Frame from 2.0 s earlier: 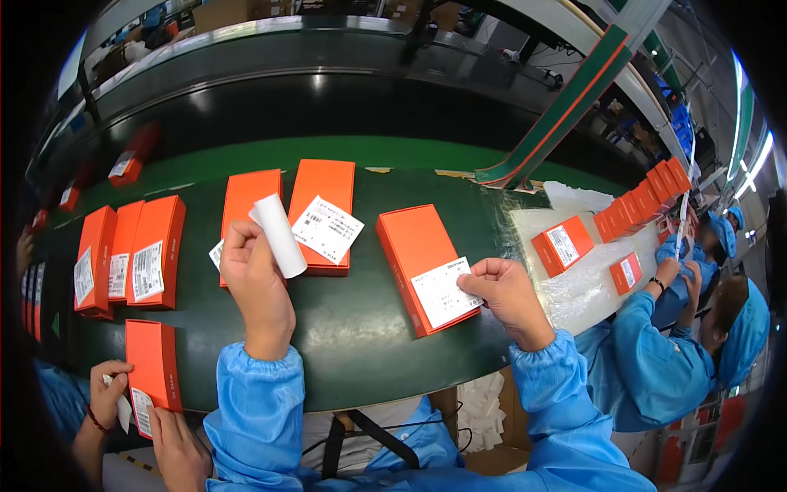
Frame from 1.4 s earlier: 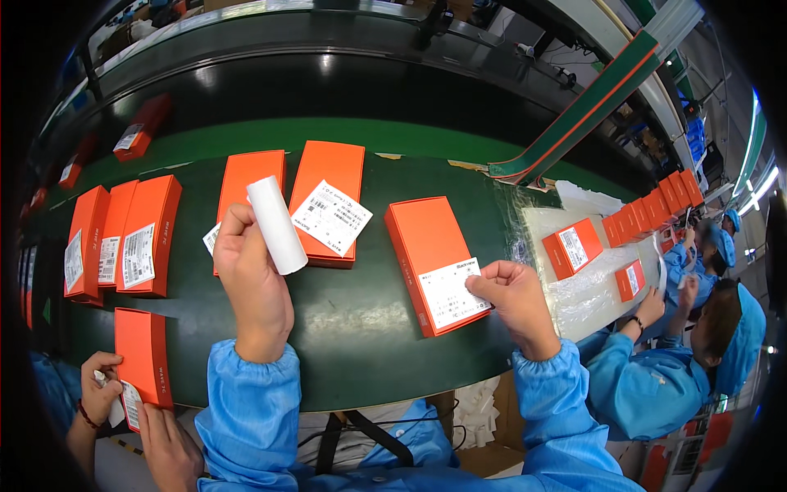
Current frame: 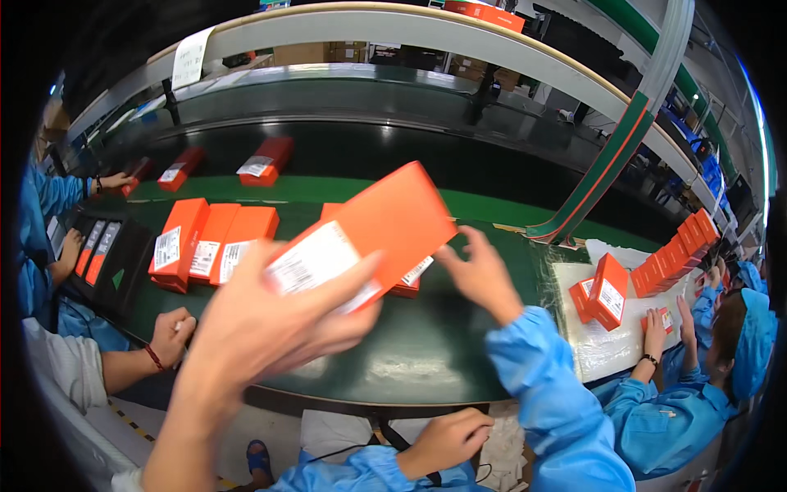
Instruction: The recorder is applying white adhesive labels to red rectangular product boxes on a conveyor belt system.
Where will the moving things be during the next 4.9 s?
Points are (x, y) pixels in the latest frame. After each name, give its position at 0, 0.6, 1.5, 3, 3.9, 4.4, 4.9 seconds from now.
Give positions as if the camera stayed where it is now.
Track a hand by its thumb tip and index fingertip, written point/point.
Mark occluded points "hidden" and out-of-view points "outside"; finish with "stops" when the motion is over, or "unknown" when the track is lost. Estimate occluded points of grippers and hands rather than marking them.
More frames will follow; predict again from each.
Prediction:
red product box: (408, 278) (394, 233) (446, 312) (446, 312) (446, 312) (434, 301) (568, 260)
white printed label: (416, 269) (399, 250) (477, 386) (473, 341) (456, 344) (440, 327) (572, 278)
curled white backing paper: hidden hidden hidden (339, 366) (332, 369) (325, 364) (536, 420)
left hand: (486, 430)/(490, 419) (515, 252)/(532, 245) (449, 392)/(444, 373) (333, 347)/(333, 347) (322, 347)/(320, 355) (319, 351)/(315, 353) (522, 433)/(529, 418)
right hand: (440, 252)/(463, 231) (384, 243)/(404, 216) (476, 381)/(481, 316) (493, 338)/(496, 338) (473, 336)/(479, 338) (414, 358)/(445, 302) (547, 291)/(571, 268)

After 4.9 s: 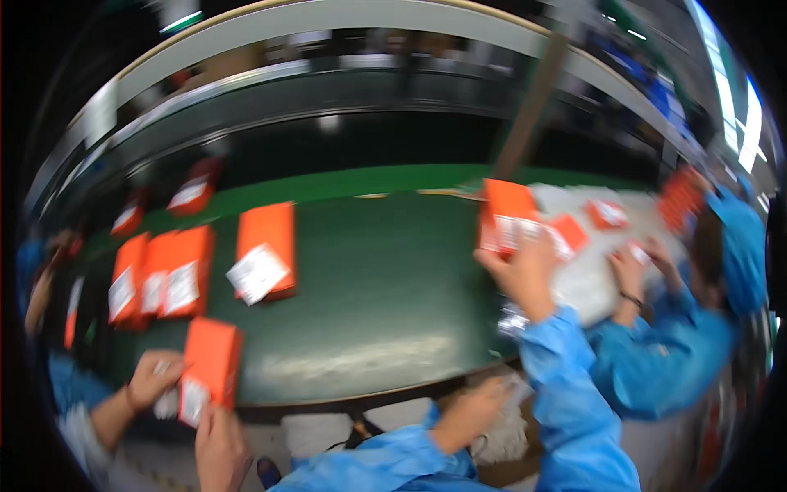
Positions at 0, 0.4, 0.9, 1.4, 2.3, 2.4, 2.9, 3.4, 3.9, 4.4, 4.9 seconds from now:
red product box: (266, 248) (266, 246) (357, 293) (388, 302) (388, 302) (388, 302) (388, 302) (388, 302) (388, 302) (388, 302) (370, 282)
white printed label: (257, 273) (254, 270) (372, 317) (430, 354) (413, 414) (427, 408) (637, 341) (390, 320) (390, 321) (387, 325) (391, 309)
left hand: (501, 407)/(505, 390) (381, 398)/(382, 392) (314, 347)/(302, 331) (404, 358)/(398, 341) (431, 393)/(428, 386) (442, 395)/(437, 385) (515, 387)/(510, 388) (273, 360)/(279, 361) (253, 352)/(254, 350) (250, 354)/(251, 351) (269, 356)/(269, 352)
right hand: (493, 253)/(515, 223) (240, 281)/(277, 225) (362, 326)/(397, 270) (428, 354)/(431, 334) (435, 398)/(429, 371) (446, 396)/(440, 374) (647, 352)/(641, 355) (411, 310)/(414, 313) (410, 311)/(413, 314) (400, 321)/(409, 319) (380, 334)/(398, 277)

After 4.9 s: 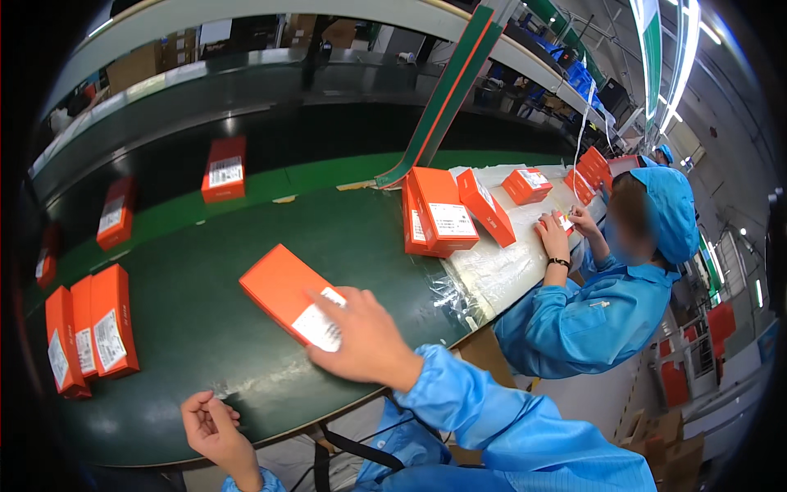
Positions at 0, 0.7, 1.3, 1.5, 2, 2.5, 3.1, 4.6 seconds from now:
red product box: (293, 295) (442, 203) stops
red product box: hidden (216, 173) (247, 255) (276, 310) stops
white printed label: (320, 320) (456, 217) stops
white printed label: hidden (221, 178) (262, 268) (299, 326) (292, 307) (266, 341) (333, 346) (296, 335)
left hand: (210, 398)/(209, 394) (233, 406)/(231, 404) (230, 411)/(226, 408) (207, 388)/(203, 382) (260, 283)/(265, 270) (271, 305)/(265, 305) (338, 328)/(322, 322) (115, 289)/(112, 293)
right hand: (316, 349)/(320, 284) (309, 210)/(325, 168) (274, 301)/(275, 247) (307, 357)/(324, 304) (312, 299)/(306, 270) (270, 324)/(270, 300) (341, 340)/(346, 317) (331, 311)/(333, 311)

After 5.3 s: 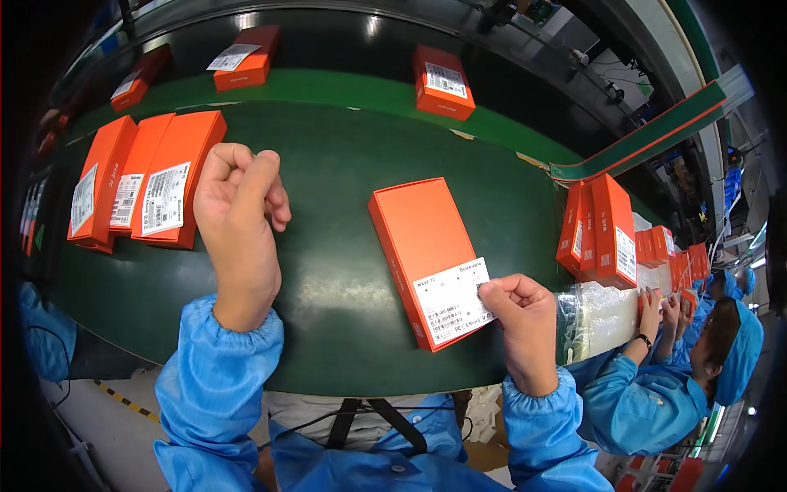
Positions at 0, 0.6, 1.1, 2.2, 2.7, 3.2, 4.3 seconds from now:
red product box: (428, 261) (428, 261) (434, 242) (607, 222) stops
red product box: hidden hidden hidden (492, 94) (454, 181) (405, 177) (412, 239)
white printed label: (455, 300) (450, 302) (452, 275) (615, 246) stops
white printed label: hidden hidden hidden (503, 103) (477, 205) hidden (456, 452)
right hand: (487, 286)/(483, 286) (470, 295)/(478, 292) (437, 319)/(476, 250) (500, 104)/(529, 88) (465, 221)/(489, 178) (475, 245)/(488, 234) (469, 432)/(456, 396)

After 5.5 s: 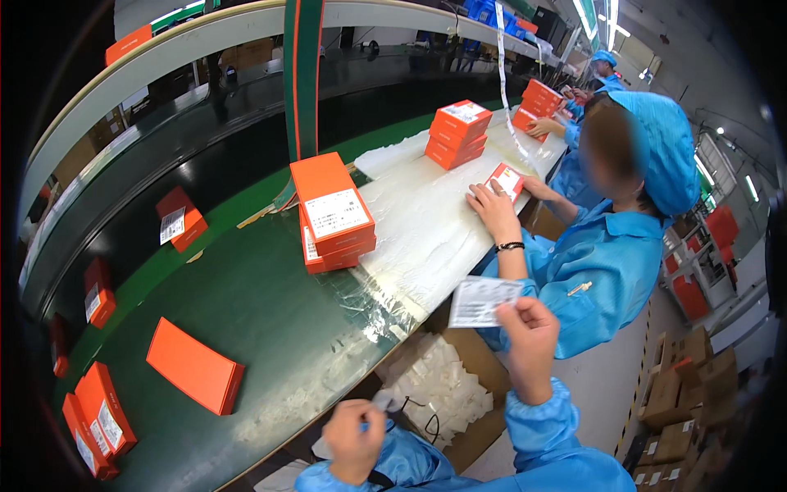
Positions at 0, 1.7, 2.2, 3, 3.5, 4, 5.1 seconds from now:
red product box: (194, 365) (194, 365) (194, 365) (187, 304) (253, 225) stops
red product box: hidden hidden hidden hidden hidden (287, 160) (196, 344)
red product box: hidden (258, 167) (258, 167) (258, 167) (258, 167) (194, 216) (120, 389)
white printed label: (486, 303) (179, 390) (181, 388) (195, 332) hidden hidden (292, 235)
left hand: (373, 406)/(367, 406) (109, 377)/(113, 392) (109, 374)/(113, 390) (112, 375)/(117, 388) (132, 375)/(133, 389) (196, 240)/(161, 226) (140, 405)/(103, 377)
right hand: (490, 312)/(490, 312) (227, 352)/(232, 350) (227, 357)/(234, 353) (240, 357)/(231, 291) (233, 209)/(234, 152) (287, 178)/(305, 173) (214, 364)/(218, 302)

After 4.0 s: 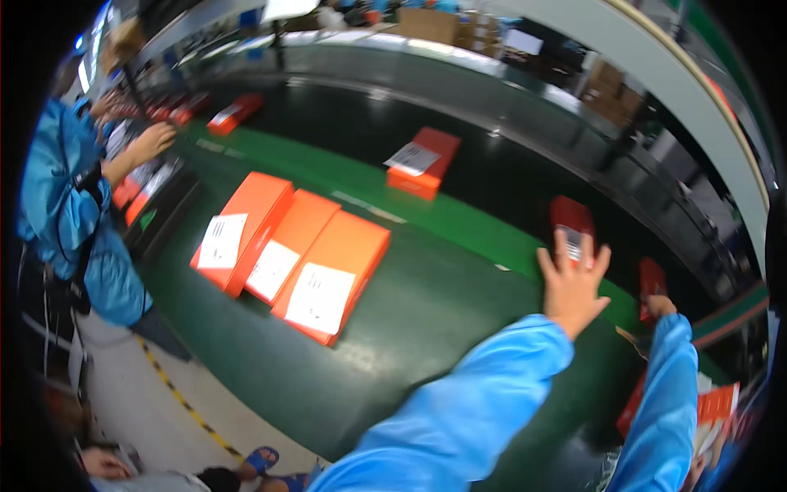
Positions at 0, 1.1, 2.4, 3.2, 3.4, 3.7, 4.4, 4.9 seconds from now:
red product box: (652, 287) (545, 379) (549, 371) stops
red product box: (572, 230) (421, 299) (443, 323) stops
white printed label: hidden (542, 403) (568, 429) (553, 447) (543, 450) (554, 445) (553, 460) (562, 439)
left hand: (605, 292)/(602, 245) (440, 357)/(445, 288) (502, 378)/(514, 343) (533, 451)/(535, 445) (534, 455)/(543, 444) (535, 446)/(536, 442) (538, 464)/(543, 459) (548, 425)/(551, 418)
right hand: (641, 298)/(646, 307) (536, 408)/(589, 375) (570, 437)/(585, 408) (554, 455)/(560, 421) (548, 458)/(553, 427) (554, 455)/(561, 426) (556, 466)/(555, 436) (561, 453)/(582, 421)

